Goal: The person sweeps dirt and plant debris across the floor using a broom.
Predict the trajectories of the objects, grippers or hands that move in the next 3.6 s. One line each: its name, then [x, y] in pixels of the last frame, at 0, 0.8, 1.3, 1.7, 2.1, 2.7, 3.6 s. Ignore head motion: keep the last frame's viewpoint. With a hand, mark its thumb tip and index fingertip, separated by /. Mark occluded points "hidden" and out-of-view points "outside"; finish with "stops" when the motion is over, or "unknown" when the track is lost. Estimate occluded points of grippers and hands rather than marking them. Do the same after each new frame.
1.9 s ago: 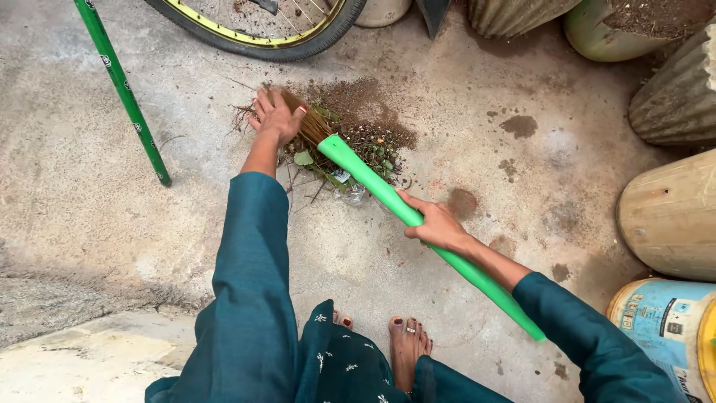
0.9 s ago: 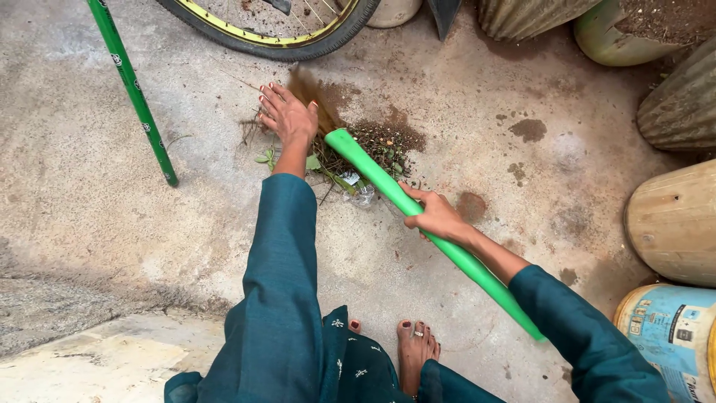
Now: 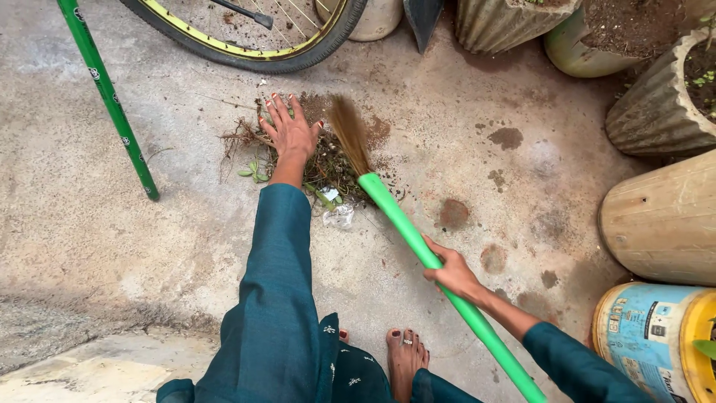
grass broom with bright green handle: [423, 249] [420, 205] [387, 208] [398, 186] [399, 167] stops
pile of dirt and plant debris: [315, 154] [302, 151] [284, 147] [276, 142] stops
left hand: [319, 126]/[291, 95] [322, 120]/[294, 94] [328, 119]/[300, 92] [332, 130]/[310, 100] [337, 139]/[320, 109] [335, 140]/[320, 118] [366, 148]/[365, 109]
right hand: [427, 276]/[425, 234] [420, 243]/[423, 197] [403, 246]/[398, 203] [408, 216]/[407, 184] [410, 163]/[404, 147] [551, 20]/[542, 21] [620, 188]/[617, 192]

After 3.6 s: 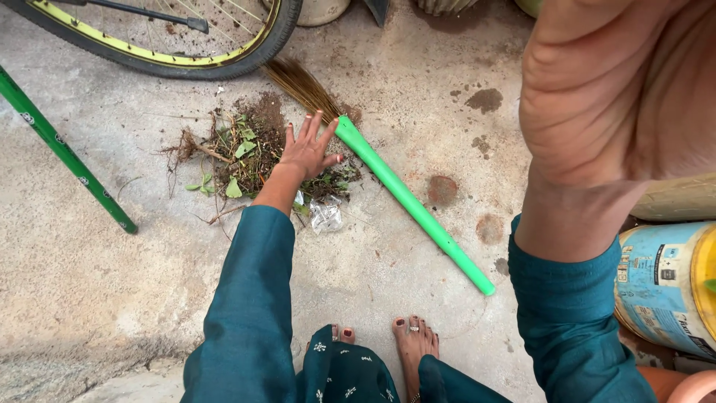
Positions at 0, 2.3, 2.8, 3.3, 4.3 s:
left hand: [343, 159]/[336, 118] [342, 191]/[357, 152] [341, 188]/[356, 147] [338, 187]/[350, 147] [323, 172]/[331, 134]
right hand: [608, 180]/[606, 183] outside unknown

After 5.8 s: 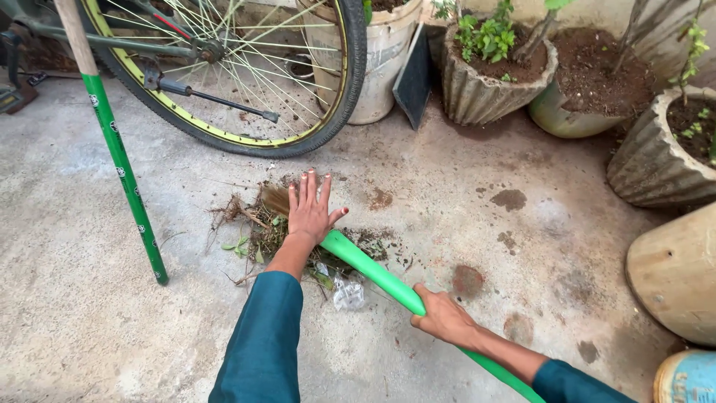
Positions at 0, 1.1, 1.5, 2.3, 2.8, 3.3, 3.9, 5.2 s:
grass broom with bright green handle: [394, 289] [375, 281] [438, 241] [376, 218] [357, 209] [379, 236] stops
wooden pole with dark green grip: [95, 90] [95, 90] [95, 90] [95, 90] [125, 74] [242, 72] outside outside
pile of dirt and plant debris: [285, 233] [294, 212] [267, 217] stops
crumpled clear plastic wrapper: [348, 294] [358, 269] [350, 273] stops
left hand: [346, 208]/[327, 173] [330, 198]/[310, 164] [301, 191]/[273, 163] [209, 155]/[147, 134] [172, 153]/[164, 161] [297, 136]/[298, 148] [546, 34]/[508, 1] outside
right hand: [419, 319]/[423, 301] [391, 310]/[393, 291] [444, 272]/[451, 250] [390, 242]/[391, 218] [356, 227]/[355, 205] [292, 258]/[305, 226] [431, 193]/[437, 190] [624, 159]/[629, 155]

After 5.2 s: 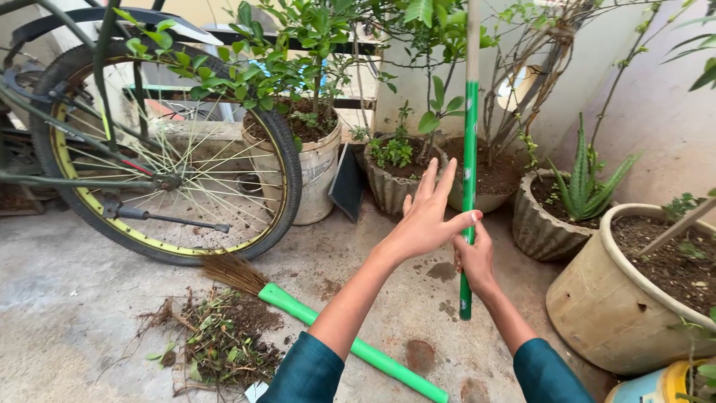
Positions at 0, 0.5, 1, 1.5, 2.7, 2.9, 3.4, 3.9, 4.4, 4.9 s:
grass broom with bright green handle: [318, 322] [318, 322] [302, 334] [322, 330] [163, 311] [194, 332] [44, 352] [149, 291] [103, 330] [330, 315]
wooden pole with dark green grip: [471, 112] [433, 149] [428, 154] stops
pile of dirt and plant debris: [222, 336] [222, 336] [222, 336] [222, 336] [45, 251] outside outside outside outside outside
left hand: [479, 220]/[450, 159] [437, 238]/[405, 186] [361, 299]/[335, 259] [335, 314]/[313, 278] [63, 273]/[53, 259] outside outside outside outside outside
right hand: [454, 236]/[457, 232] [422, 268]/[437, 251] [340, 381]/[342, 349] [362, 366]/[364, 340] outside/[212, 391] outside outside outside/[219, 400] outside/[204, 397] outside

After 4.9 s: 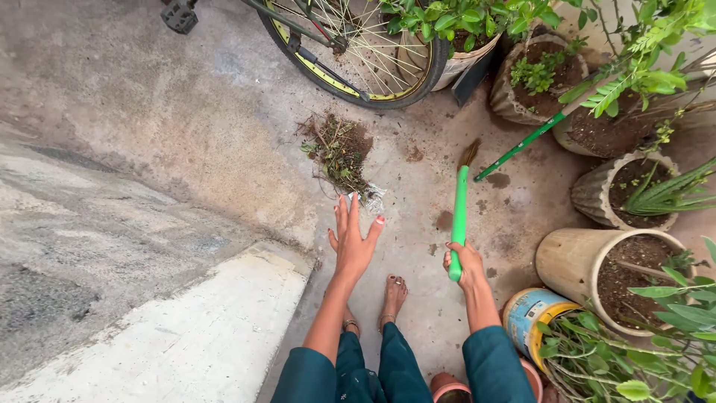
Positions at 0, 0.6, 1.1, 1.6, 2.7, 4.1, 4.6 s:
grass broom with bright green handle: [460, 207] [397, 229] [371, 229] [329, 209] [372, 183] [333, 149] [274, 163]
pile of dirt and plant debris: [338, 152] [338, 152] [357, 152] [331, 149] [317, 135] [317, 135] [248, 125]
crumpled clear plastic wrapper: [374, 199] [374, 199] [350, 172] [326, 144] [289, 99] stops
left hand: [381, 219]/[352, 193] [374, 223]/[342, 199] [370, 229]/[338, 211] [339, 231]/[310, 219] [371, 210]/[376, 215] [345, 188]/[347, 186] [292, 200]/[293, 199]
right hand: [445, 245]/[449, 238] [391, 296]/[405, 273] [369, 274]/[368, 265] [340, 257]/[336, 240] [373, 217]/[371, 214] [348, 192]/[346, 179] [291, 202]/[296, 184]

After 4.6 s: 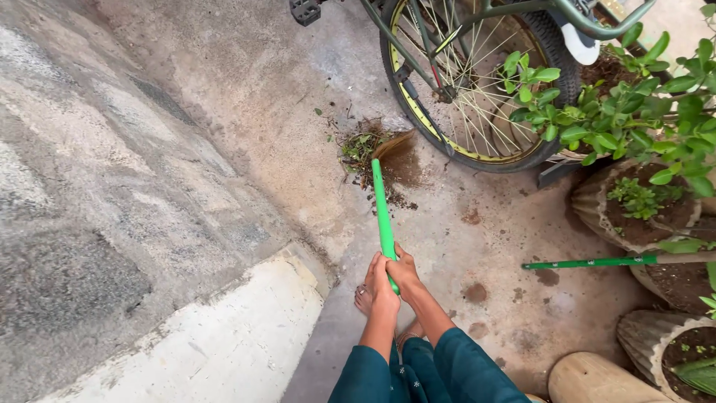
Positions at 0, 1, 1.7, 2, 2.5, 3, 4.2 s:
grass broom with bright green handle: [383, 209] [414, 221] [374, 204] [354, 178] [416, 215] [373, 213] [359, 214]
pile of dirt and plant debris: [375, 157] [368, 155] [359, 149] [358, 138] [362, 151] [363, 146] [352, 146]
left hand: [385, 258]/[382, 252] [408, 253]/[409, 251] [381, 242]/[378, 238] [374, 232]/[369, 226] [403, 261]/[401, 255] [383, 259]/[378, 255] [371, 274]/[365, 267]
right hand: [387, 262]/[394, 241] [409, 258]/[417, 246] [383, 246]/[389, 228] [376, 237]/[377, 209] [405, 269]/[419, 250] [382, 267]/[388, 244] [370, 281]/[376, 252]

